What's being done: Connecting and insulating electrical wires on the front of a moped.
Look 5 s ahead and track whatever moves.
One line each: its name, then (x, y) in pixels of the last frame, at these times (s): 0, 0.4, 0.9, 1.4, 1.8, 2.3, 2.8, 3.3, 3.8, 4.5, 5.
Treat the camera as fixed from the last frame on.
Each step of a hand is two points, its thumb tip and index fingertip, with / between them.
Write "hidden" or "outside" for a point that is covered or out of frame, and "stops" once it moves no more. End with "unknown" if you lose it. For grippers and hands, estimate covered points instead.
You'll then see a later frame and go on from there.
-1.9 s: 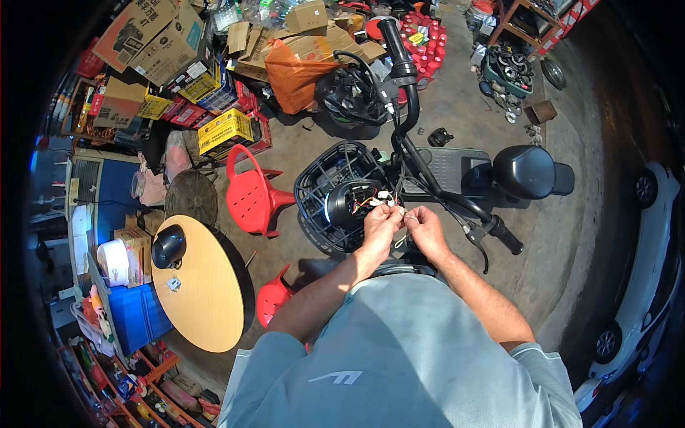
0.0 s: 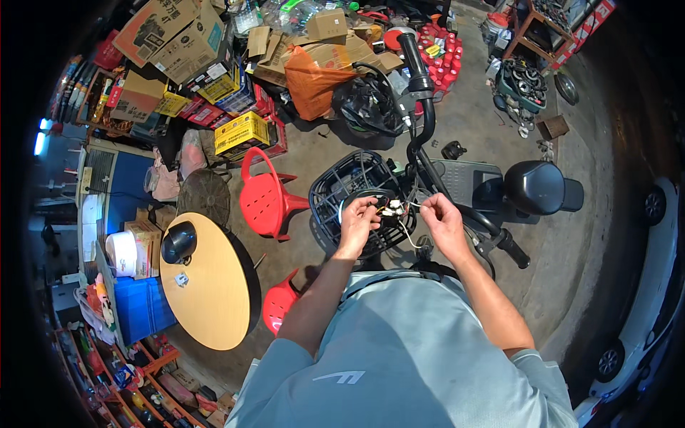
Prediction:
short white jumper wire: (410, 235) (397, 214) (388, 213) (387, 214) (388, 214) (388, 214) hidden hidden hidden hidden hidden
wire bundle with white connectors: (392, 208) (392, 207) (389, 206) (389, 206) (390, 206) (390, 206) (385, 207) (381, 207) (376, 207) hidden hidden
left hand: (374, 207)/(376, 201) (380, 215)/(382, 207) (379, 217)/(381, 210) (379, 217)/(381, 210) (380, 217)/(381, 209) (380, 217)/(383, 210) (370, 216)/(371, 209) (368, 216)/(370, 208) (360, 210)/(363, 204) (354, 184)/(351, 177) (330, 214)/(330, 206)
right hand: (424, 208)/(425, 211) (407, 214)/(409, 211) (398, 216)/(401, 212) (397, 216)/(399, 212) (401, 215)/(403, 211) (398, 216)/(401, 212) (388, 216)/(390, 211) (385, 214)/(388, 210) (392, 206)/(394, 205) (372, 197)/(367, 200) (364, 204)/(363, 205)

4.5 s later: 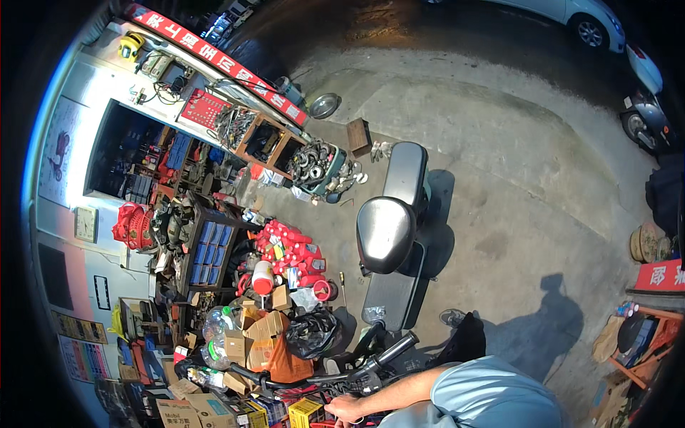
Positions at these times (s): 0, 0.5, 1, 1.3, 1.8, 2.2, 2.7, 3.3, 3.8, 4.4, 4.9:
left hand: (335, 407)/(332, 404) (351, 427)/(347, 423) (355, 417)/(356, 411) (360, 418)/(359, 413) (363, 416)/(361, 413) (365, 416)/(362, 413) (365, 416)/(362, 414) (366, 416)/(363, 414) (365, 417)/(363, 415) (360, 420)/(357, 415) (344, 414)/(341, 409)
right hand: (333, 415)/(337, 416) (339, 418)/(342, 417) (360, 405)/(358, 403) (364, 408)/(363, 406) (370, 413)/(367, 409) (370, 411)/(369, 408) (371, 411)/(370, 408) (371, 411)/(369, 408) (369, 412)/(368, 409) (364, 419)/(365, 414) (360, 418)/(359, 413)

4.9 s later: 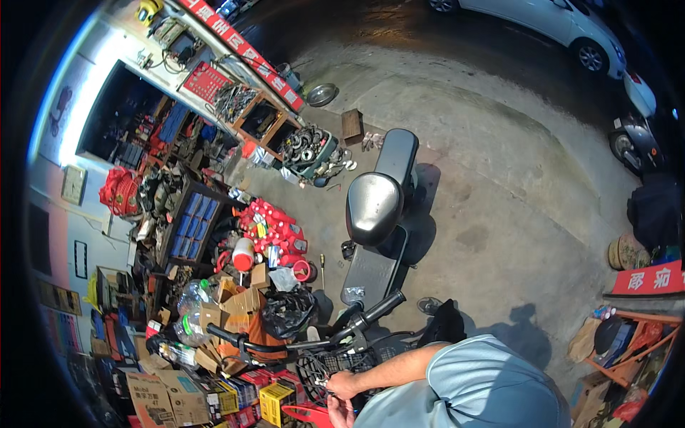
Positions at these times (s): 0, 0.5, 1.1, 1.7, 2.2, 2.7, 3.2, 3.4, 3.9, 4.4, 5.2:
left hand: (321, 391)/(318, 385) (305, 370)/(303, 364) (323, 393)/(321, 385) (332, 392)/(329, 389) (332, 392)/(329, 388) (326, 395)/(324, 390) (325, 395)/(322, 389) (325, 395)/(322, 389) (325, 395)/(323, 389) (326, 395)/(323, 389) (333, 395)/(330, 390)
right hand: (338, 394)/(337, 390) (334, 395)/(332, 392) (325, 389)/(324, 386) (338, 385)/(338, 382) (340, 389)/(339, 385) (331, 393)/(331, 388) (329, 391)/(328, 387) (329, 391)/(329, 388) (330, 393)/(330, 388) (330, 391)/(329, 388) (342, 382)/(342, 381)

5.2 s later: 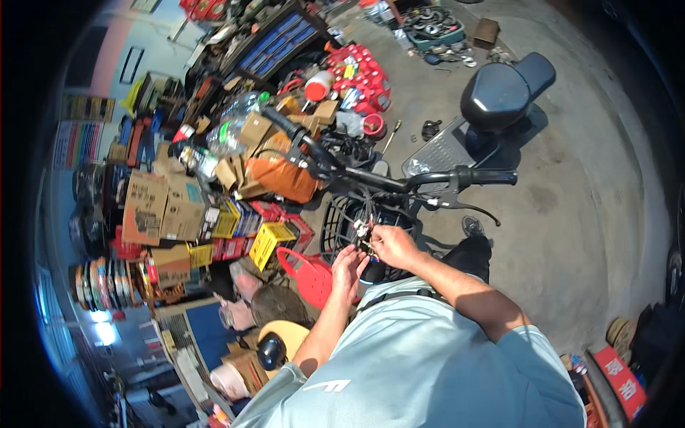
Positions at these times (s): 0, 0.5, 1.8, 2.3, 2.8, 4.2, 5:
short white jumper wire: (370, 250) (377, 247) (394, 244) (393, 246) (396, 249) (377, 253) (381, 253)
wire bundle with white connectors: (362, 230) (367, 229) (375, 229) (379, 230) (381, 231) (372, 229) (371, 228)
left hand: (354, 254)/(353, 247) (365, 255)/(362, 253) (374, 261)/(362, 243) (379, 265)/(365, 245) (380, 265)/(366, 244) (374, 261)/(368, 250) (381, 260)/(380, 256)
right hand: (378, 242)/(378, 241) (390, 239)/(392, 239) (403, 225)/(404, 232) (394, 226)/(399, 234) (400, 231)/(404, 234) (385, 251)/(390, 256) (388, 252)/(391, 255)

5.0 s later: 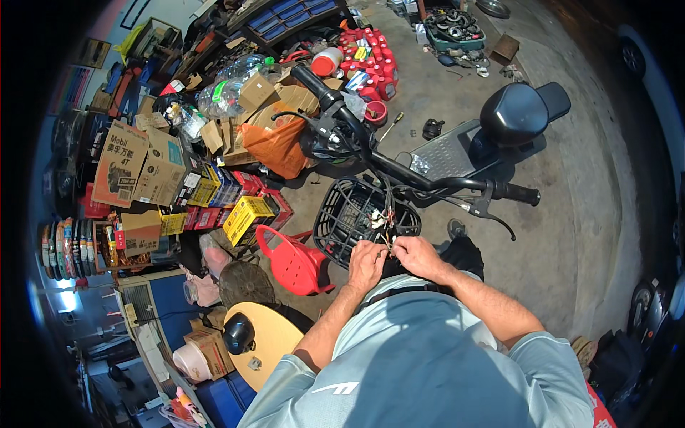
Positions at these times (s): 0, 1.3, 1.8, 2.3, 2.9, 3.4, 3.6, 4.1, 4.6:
wire bundle with white connectors: (378, 219) (361, 217) (354, 214) (353, 213) (369, 218) (380, 218) stops
left hand: (386, 254)/(385, 250) (372, 253)/(371, 249) (375, 243)/(371, 236) (378, 240)/(375, 233) (373, 248)/(375, 246) (380, 249)/(381, 247) stops
right hand: (398, 248)/(400, 251) (375, 257)/(377, 257) (369, 253)/(367, 251) (369, 252)/(367, 251) (393, 244)/(393, 246) (395, 246)/(392, 238) (390, 246)/(387, 241) (386, 247)/(394, 251) (403, 250)/(407, 254)

